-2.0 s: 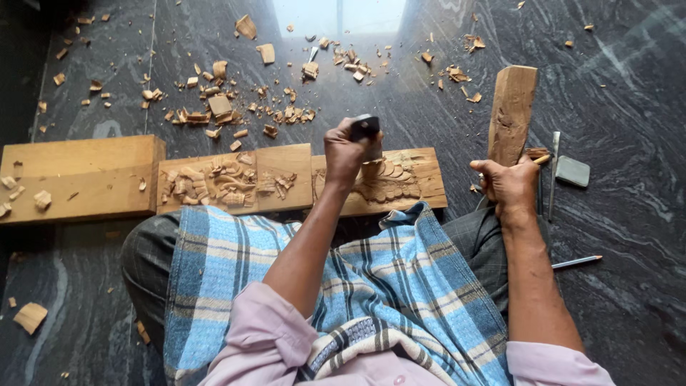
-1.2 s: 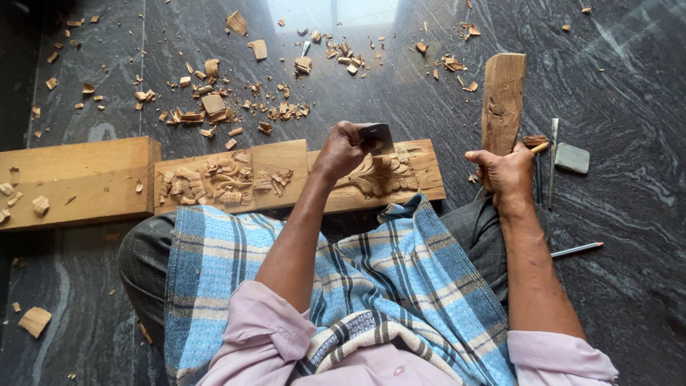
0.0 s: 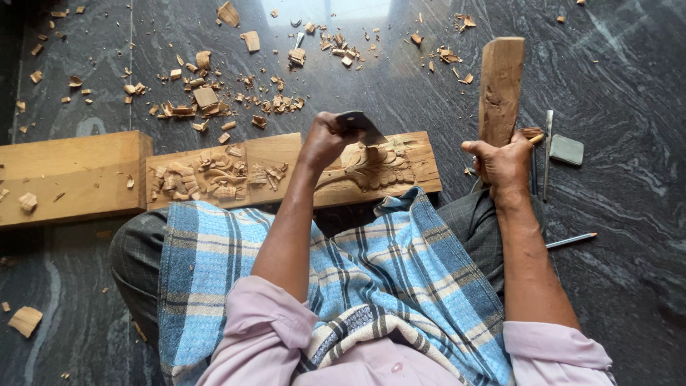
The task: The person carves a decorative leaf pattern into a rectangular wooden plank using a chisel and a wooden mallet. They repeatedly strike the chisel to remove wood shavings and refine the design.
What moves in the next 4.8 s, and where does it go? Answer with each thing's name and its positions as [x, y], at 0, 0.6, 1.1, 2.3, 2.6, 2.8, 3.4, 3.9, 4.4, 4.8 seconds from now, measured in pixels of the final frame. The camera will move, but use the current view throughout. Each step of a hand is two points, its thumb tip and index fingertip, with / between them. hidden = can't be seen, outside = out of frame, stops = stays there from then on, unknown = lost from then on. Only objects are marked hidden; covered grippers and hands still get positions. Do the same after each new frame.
wooden block mallet: [498, 102] [592, 62] [507, 62] [483, 104] [437, 130] [452, 122] [562, 84] [545, 91] [472, 98] [518, 89]
flat metal chisel blade: [362, 128] [384, 134] [383, 136] [319, 102] [307, 121] [325, 117] [430, 128] [416, 126] stops
left hand: [360, 135]/[364, 132] [380, 136]/[382, 131] [376, 136]/[384, 130] [311, 92]/[310, 90] [303, 90]/[296, 92] [318, 88]/[317, 95] [451, 128]/[454, 102] [437, 123]/[436, 93] [431, 113]/[429, 100] [430, 120]/[429, 110]
right hand: [466, 143]/[485, 132] [502, 106]/[561, 85] [470, 124]/[504, 108] [449, 144]/[472, 135] [427, 165]/[451, 154] [433, 153]/[447, 150] [500, 117]/[514, 112] [495, 129]/[512, 126] [463, 137]/[485, 120] [476, 137]/[494, 130]

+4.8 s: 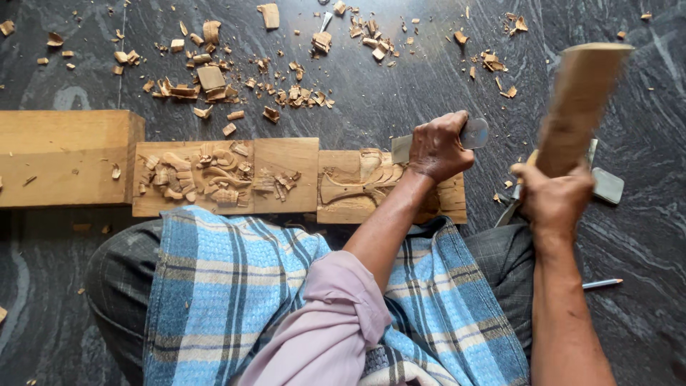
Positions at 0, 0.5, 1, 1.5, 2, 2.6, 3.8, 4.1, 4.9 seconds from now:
wooden block mallet: [573, 118] [515, 129] [501, 140] [517, 129] [548, 119] [528, 124] [595, 142] [584, 136] [567, 108]
flat metal chisel blade: [439, 140] [436, 142] [431, 145] [431, 142] [427, 141] [424, 141] [473, 150] [443, 138] [427, 135]
left hand: [463, 138]/[463, 126] [462, 144]/[461, 132] [459, 143]/[456, 134] [456, 139]/[453, 129] [450, 137]/[446, 128] [447, 140]/[445, 126] [497, 153]/[503, 121] [465, 140]/[465, 114] [452, 128]/[446, 118]
right hand: [513, 165]/[535, 160] [488, 179]/[519, 163] [488, 180]/[505, 162] [484, 177]/[505, 164] [488, 169]/[510, 163] [478, 178]/[497, 165] [543, 151]/[550, 158] [537, 153]/[547, 158] [506, 153]/[529, 145]

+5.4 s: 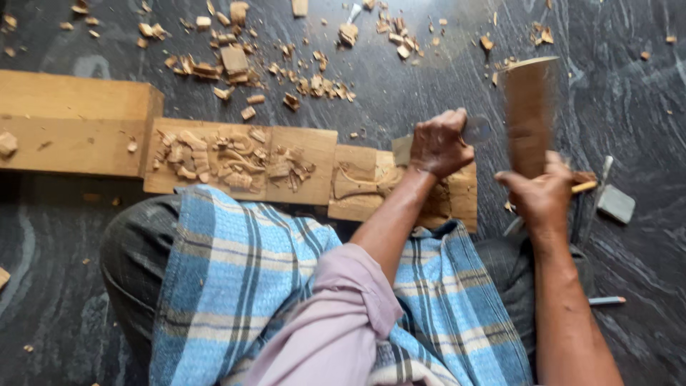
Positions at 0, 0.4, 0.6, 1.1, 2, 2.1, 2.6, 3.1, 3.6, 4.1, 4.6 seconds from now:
wooden block mallet: [530, 123] [573, 112] [538, 124] [503, 139] [598, 132] [603, 127] [619, 121] [552, 118] [508, 140] [612, 135] [628, 149]
flat metal chisel blade: [439, 140] [440, 140] [437, 141] [433, 144] [448, 150] [441, 147] [436, 144] [437, 147] [435, 151] [454, 162] [433, 151]
left hand: [464, 133]/[460, 127] [464, 134]/[460, 129] [462, 137]/[457, 129] [458, 137]/[455, 131] [476, 151]/[473, 139] [466, 144]/[462, 133] [460, 141]/[458, 130] [461, 144]/[459, 131] [458, 147]/[454, 139] [477, 164]/[477, 150] [460, 146]/[460, 130]
right hand: [502, 171]/[527, 160] [508, 165]/[519, 168] [505, 171]/[525, 161] [495, 178]/[513, 164] [540, 159]/[555, 164] [538, 157]/[555, 162] [547, 153]/[571, 157] [511, 166]/[537, 159] [497, 178]/[521, 167] [538, 164]/[565, 160] [555, 164]/[590, 158]

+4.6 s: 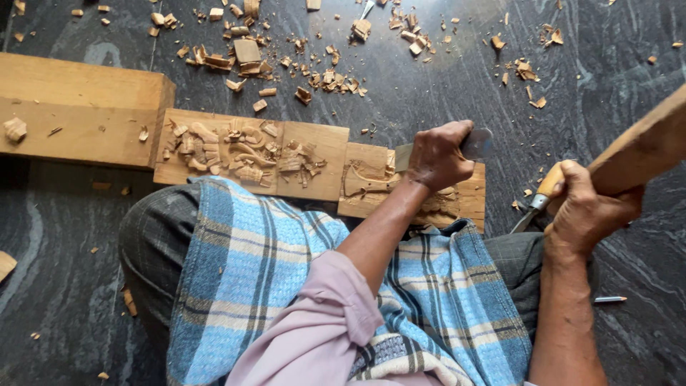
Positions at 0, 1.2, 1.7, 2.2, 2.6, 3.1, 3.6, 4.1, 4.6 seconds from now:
wooden block mallet: [638, 152] [509, 151] [600, 144] [661, 166] [529, 159] [653, 174] [523, 161] [656, 188] [634, 168]
flat metal chisel blade: [443, 149] [438, 157] [490, 166] [437, 159] [438, 160] [440, 157] [446, 153] [443, 152] [441, 150]
left hand: [469, 145]/[470, 129] [464, 151]/[462, 146] [515, 182]/[519, 148] [469, 155]/[469, 140] [468, 155]/[461, 151] [462, 161]/[458, 151] [472, 160]/[472, 144] [467, 151]/[461, 146] [465, 151]/[461, 144]
right hand: [564, 165]/[600, 160] [509, 189]/[534, 181] [524, 181]/[545, 176] [580, 181]/[619, 178] [504, 203]/[532, 185] [543, 189]/[558, 192] [493, 203]/[528, 178] [582, 194]/[622, 195] [556, 179]/[583, 180]

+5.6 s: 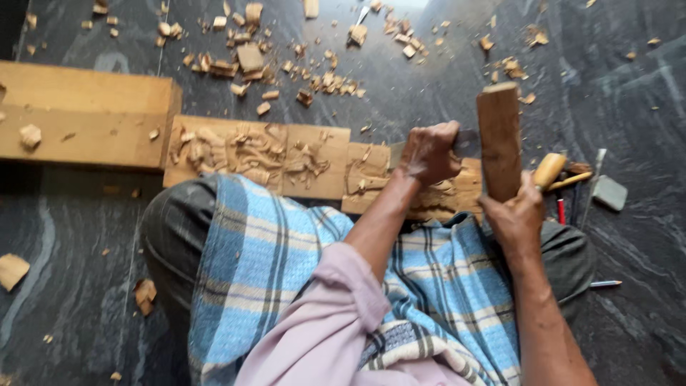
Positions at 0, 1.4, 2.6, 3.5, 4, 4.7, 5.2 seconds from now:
wooden block mallet: [501, 148] [532, 156] [465, 143] [505, 150] [511, 146] [517, 155] [512, 155]
flat metal chisel blade: [434, 148] [422, 126] [409, 141] [350, 136] [341, 128] [359, 108] [353, 157]
left hand: [459, 146]/[455, 136] [437, 144]/[433, 137] [418, 153]/[418, 143] [297, 79]/[335, 97] [312, 80]/[338, 93] [382, 107]/[382, 108] [372, 155]/[379, 156]
right hand: [477, 191]/[500, 178] [487, 185]/[505, 177] [487, 168]/[512, 157] [480, 176]/[485, 177] [484, 169]/[482, 170] [467, 184]/[503, 173] [444, 205]/[487, 192]

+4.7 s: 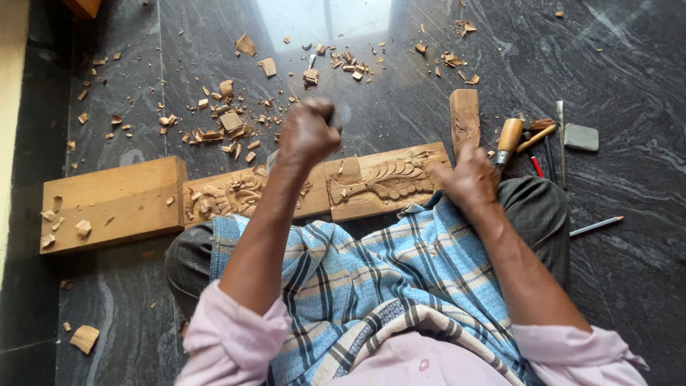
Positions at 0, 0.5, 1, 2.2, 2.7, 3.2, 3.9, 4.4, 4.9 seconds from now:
wooden block mallet: [465, 131] [461, 132] [461, 132] [461, 126] [592, 102] [626, 114] [622, 112] [647, 153] [594, 99]
flat metal chisel blade: [311, 131] [327, 174] [328, 172] [343, 137] [471, 119] [484, 146] [489, 147] [481, 143] [481, 144]
left hand: [329, 124]/[330, 125] [342, 167]/[349, 167] [342, 166]/[347, 165] [350, 136]/[344, 141] [482, 104]/[488, 104] [508, 146]/[505, 130] [509, 143]/[509, 129] [505, 140]/[499, 128] [508, 136]/[501, 126]
right hand: [433, 170]/[465, 151] [418, 194]/[456, 171] [436, 176]/[448, 162] [451, 149]/[455, 152] [553, 133]/[545, 130] [575, 151]/[578, 145] [560, 154]/[570, 150] [604, 172]/[624, 165] [559, 139]/[577, 136]

